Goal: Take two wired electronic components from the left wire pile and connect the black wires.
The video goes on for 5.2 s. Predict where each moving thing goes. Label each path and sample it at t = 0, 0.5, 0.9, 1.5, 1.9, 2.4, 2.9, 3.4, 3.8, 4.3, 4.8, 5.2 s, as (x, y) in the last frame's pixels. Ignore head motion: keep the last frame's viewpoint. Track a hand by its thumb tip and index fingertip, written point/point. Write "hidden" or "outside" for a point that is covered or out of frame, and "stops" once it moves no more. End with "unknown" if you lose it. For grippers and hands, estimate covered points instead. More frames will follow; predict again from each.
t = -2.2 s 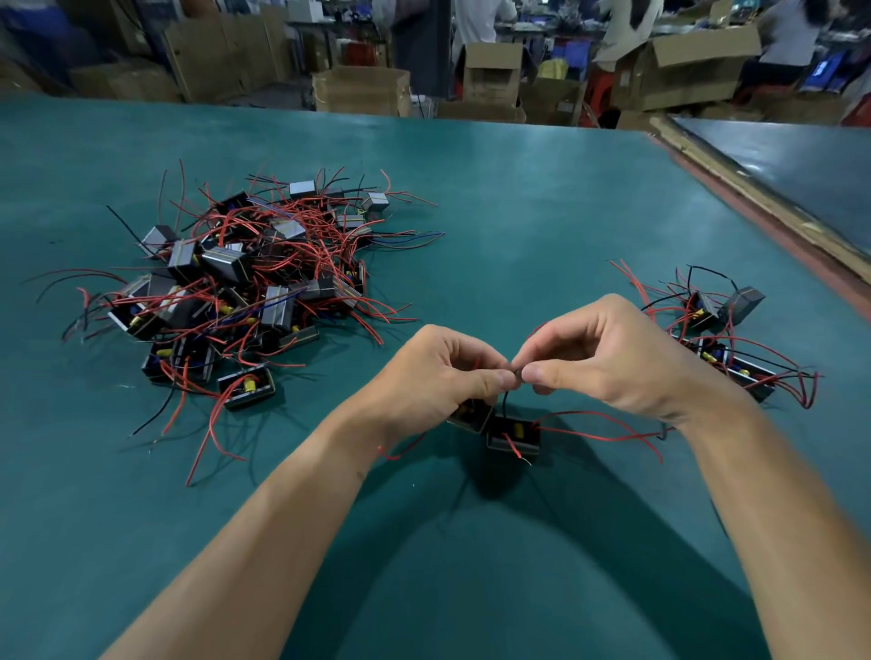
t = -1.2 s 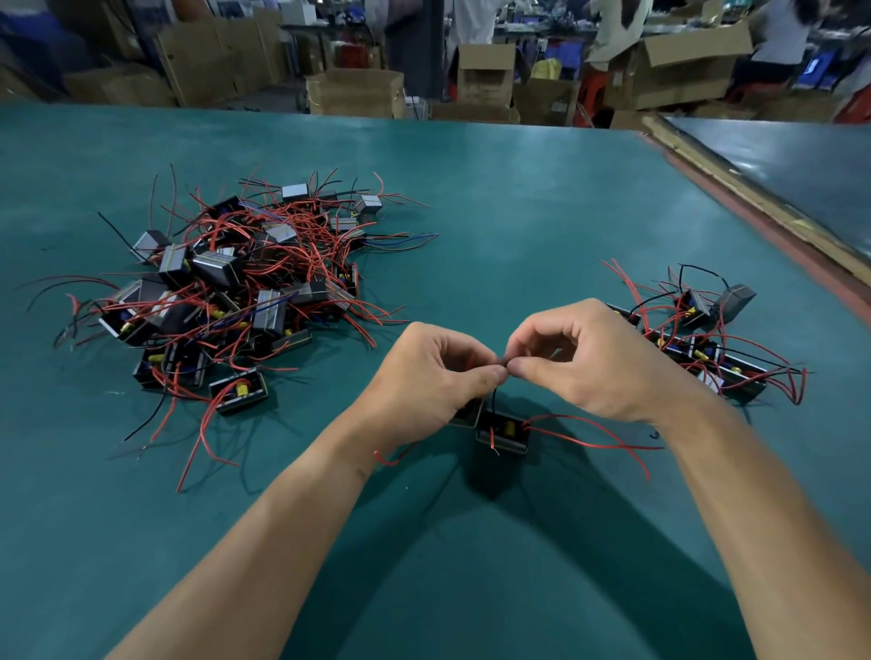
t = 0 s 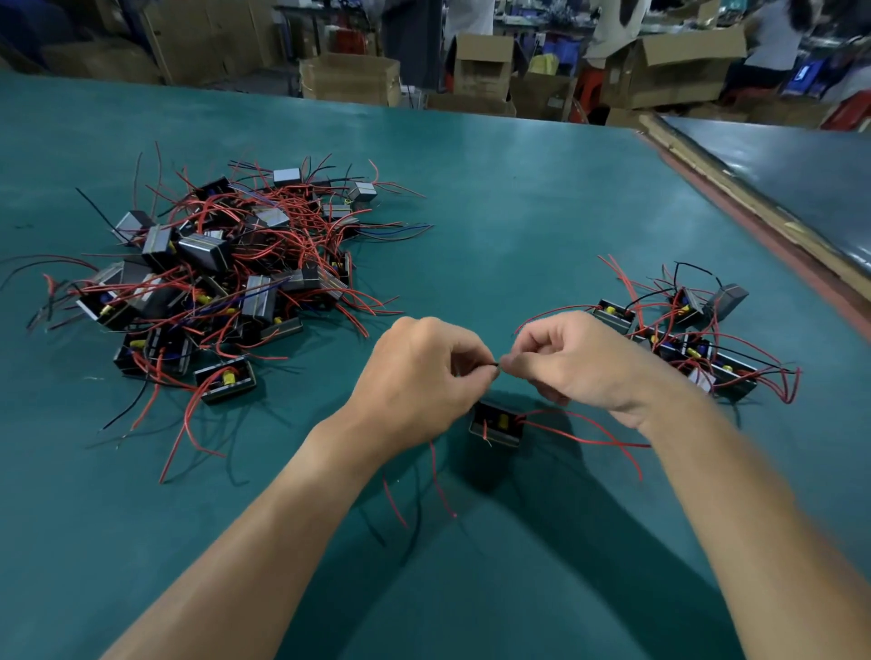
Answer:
left hand: (493, 364)/(491, 373) (478, 379)/(464, 368) (486, 371)/(477, 365) (485, 369)/(497, 358) (489, 360)/(502, 347) (493, 350)/(497, 356) (476, 346)/(483, 360) (476, 342)/(482, 353) (481, 337)/(482, 342) (483, 340)/(486, 344) (477, 351)/(487, 345) (475, 357)/(480, 346)
right hand: (495, 364)/(518, 375) (483, 435)/(479, 431) (483, 372)/(488, 394) (484, 356)/(493, 373) (488, 358)/(493, 380) (484, 368)/(497, 392) (484, 367)/(488, 384) (489, 364)/(491, 381) (489, 361)/(500, 380) stops

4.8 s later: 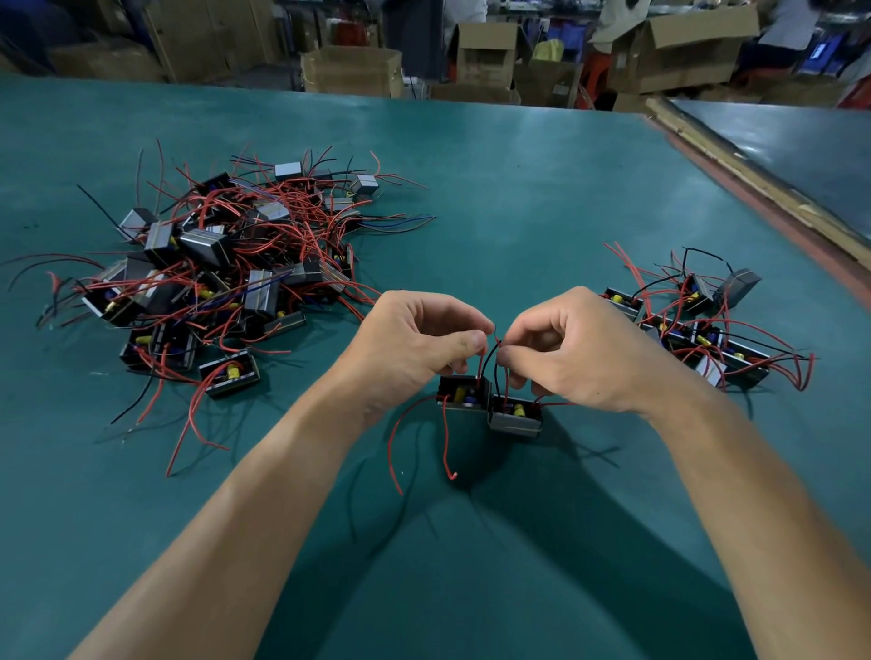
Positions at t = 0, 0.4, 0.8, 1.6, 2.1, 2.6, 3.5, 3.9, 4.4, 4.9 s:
black module with red and black wires: (463, 393) (463, 393) (464, 394) (468, 391) (463, 395) (464, 395) (463, 395) (463, 399) (462, 413) (458, 409)
black module with red and black wires: (516, 416) (516, 415) (516, 417) (515, 418) (513, 420) (513, 420) (513, 418) (513, 420) (519, 431) (499, 410)
left hand: (480, 340)/(490, 334) (478, 346)/(483, 334) (485, 347)/(495, 341) (491, 356)/(496, 344) (489, 365)/(502, 352) (499, 361)/(507, 351) (498, 350)/(499, 352) (502, 357)/(507, 360) (501, 367)/(501, 375) (498, 338)/(500, 350)
right hand: (498, 346)/(509, 373) (497, 347)/(506, 372) (491, 349)/(501, 370) (496, 354)/(503, 371) (496, 337)/(505, 347) (501, 342)/(504, 348) (511, 327)/(509, 343) (507, 349)/(508, 351) (505, 352)/(505, 350) (494, 321)/(509, 342)

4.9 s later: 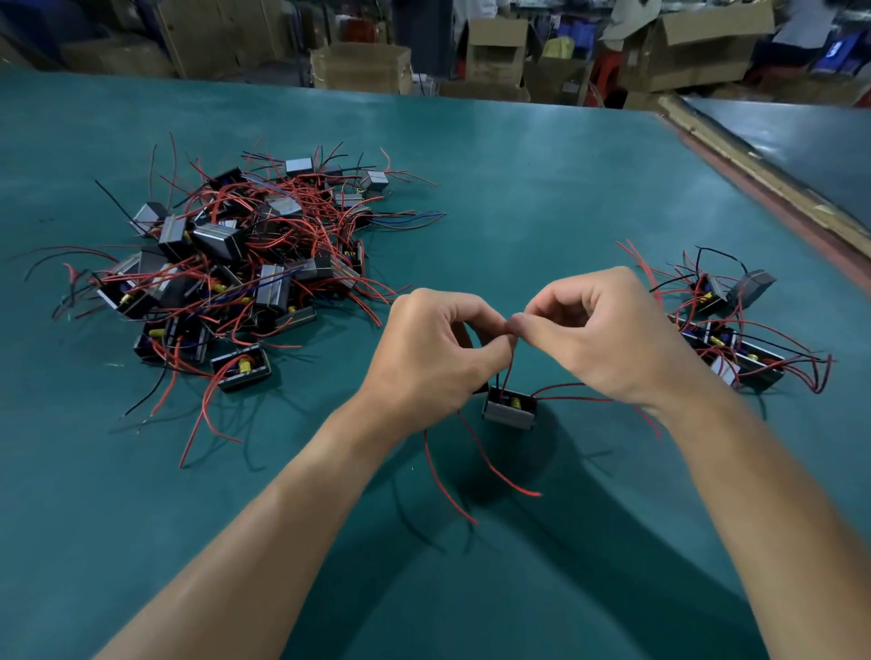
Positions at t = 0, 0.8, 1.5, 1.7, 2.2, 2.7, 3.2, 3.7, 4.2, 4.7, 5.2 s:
black module with red and black wires: (510, 408) (523, 417) (514, 389) (513, 390) (516, 416) (508, 431) (497, 374) (521, 412) (515, 429) (523, 445) (516, 420)
left hand: (510, 336)/(512, 348) (514, 346)/(511, 355) (504, 337)/(515, 344) (505, 339)/(518, 344) (497, 349)/(507, 355) (506, 356)/(505, 362) (505, 324)/(511, 332) (517, 345)/(520, 354) (514, 359)/(514, 362) (505, 352)/(511, 363) (508, 333)/(509, 342)
right hand: (507, 320)/(522, 341) (509, 331)/(514, 341) (510, 327)/(521, 348) (508, 338)/(525, 355) (509, 327)/(509, 335) (507, 335)/(518, 346) (502, 315)/(512, 334) (511, 323)/(515, 337) (511, 336)/(508, 348) (513, 331)/(508, 337) (517, 325)/(521, 342)

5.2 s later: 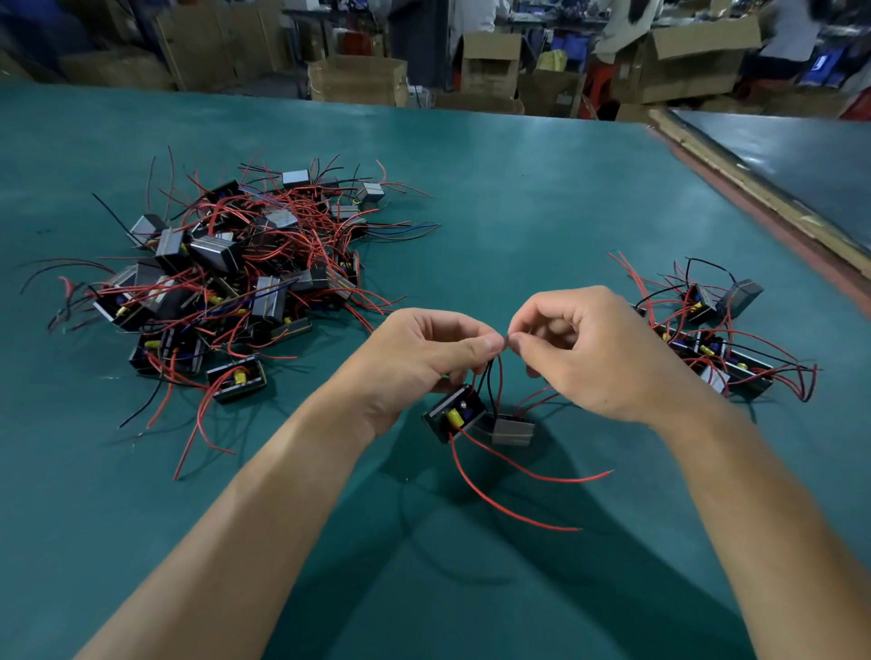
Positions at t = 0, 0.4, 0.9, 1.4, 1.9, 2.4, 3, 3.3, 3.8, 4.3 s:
black module with red and black wires: (455, 414) (450, 407) (454, 392) (472, 391) (589, 277) (576, 310) stops
black module with red and black wires: (510, 430) (513, 413) (488, 387) hidden hidden hidden hidden hidden (624, 314) (624, 314)
gray-cased module with red and black wires: (269, 298) (269, 298) (269, 298) (269, 298) (269, 298) (305, 301) (350, 304) (373, 306) (470, 375) (479, 379)
left hand: (501, 343)/(502, 353) (490, 336)/(495, 344) (481, 314)/(487, 327) (483, 303)/(488, 312) (339, 260)/(297, 240) (327, 287)/(303, 288) (308, 326)/(271, 278) (368, 283)/(371, 289) (449, 315)/(458, 317) (378, 309)/(311, 249)
right hand: (510, 336)/(514, 352) (499, 363)/(502, 375) (477, 365)/(471, 372) (464, 351)/(479, 361) (615, 260)/(623, 249) (566, 304)/(592, 250) (548, 301)/(543, 282) (532, 315)/(526, 314) (472, 380)/(476, 372) (486, 373)/(488, 375)

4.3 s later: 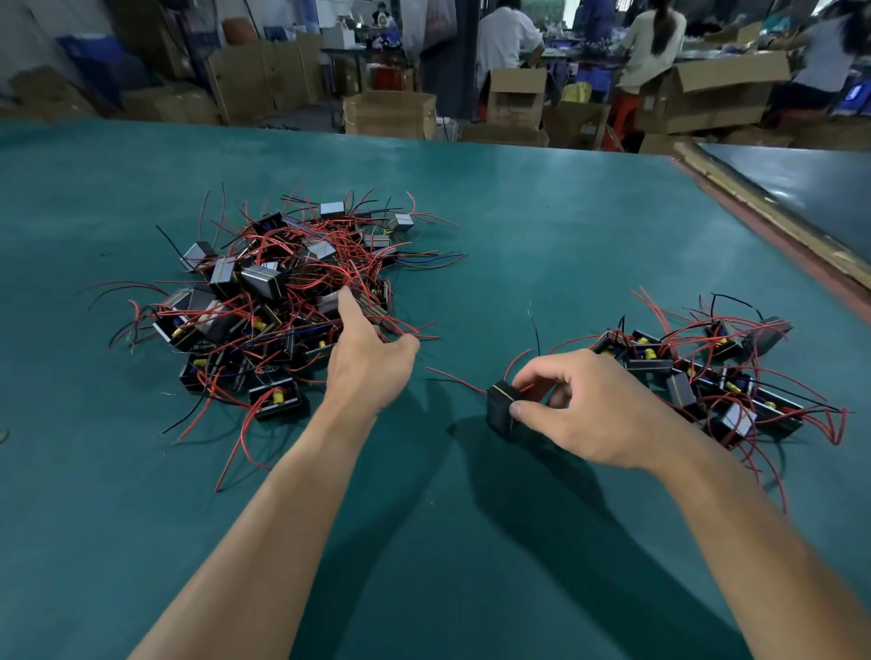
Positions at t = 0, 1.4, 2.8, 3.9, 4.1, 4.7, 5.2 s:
gray-cased module with red and black wires: (504, 408) (537, 419) (602, 416) (529, 493) (528, 499) (528, 499) (540, 518)
black module with red and black wires: hidden (397, 318) (478, 400) (497, 368) (497, 370) stops
left hand: (408, 337)/(347, 279) (409, 328)/(413, 315) (495, 396)/(467, 365) (444, 386)/(464, 370) (461, 375)/(469, 377) (482, 339)/(498, 348) (472, 322)/(488, 328)
right hand: (510, 403)/(512, 404) (524, 374)/(545, 401) (587, 370)/(558, 327) (623, 464)/(570, 481) (670, 448)/(641, 477) (497, 403)/(500, 411) (495, 438)/(510, 457)

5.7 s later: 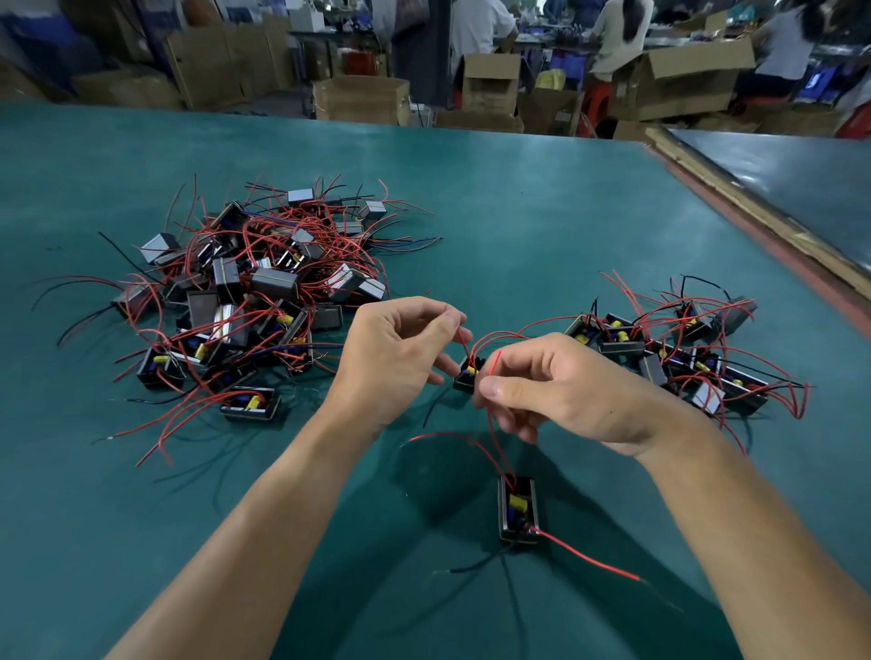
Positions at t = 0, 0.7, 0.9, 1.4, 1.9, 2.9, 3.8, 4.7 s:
gray-cased module with red and black wires: (517, 509) (515, 500) (514, 500) (513, 500) (514, 501) (514, 500) (509, 490) (523, 505)
black module with red and black wires: (471, 374) (469, 389) (472, 404) (470, 405) (469, 404) (470, 407) (471, 403) (465, 410)
left hand: (451, 313)/(465, 324) (470, 343)/(468, 342) (466, 329)/(473, 339) (481, 342)/(477, 338) (473, 348)/(479, 345) (486, 360)/(493, 377) (484, 350)/(495, 365) (490, 372)/(499, 379)
right hand: (477, 387)/(481, 413) (496, 342)/(489, 349) (497, 340)/(489, 350) (492, 341)/(488, 350) (503, 338)/(499, 348) (504, 339)/(500, 347) (503, 339)/(498, 344) (501, 354)/(505, 374)

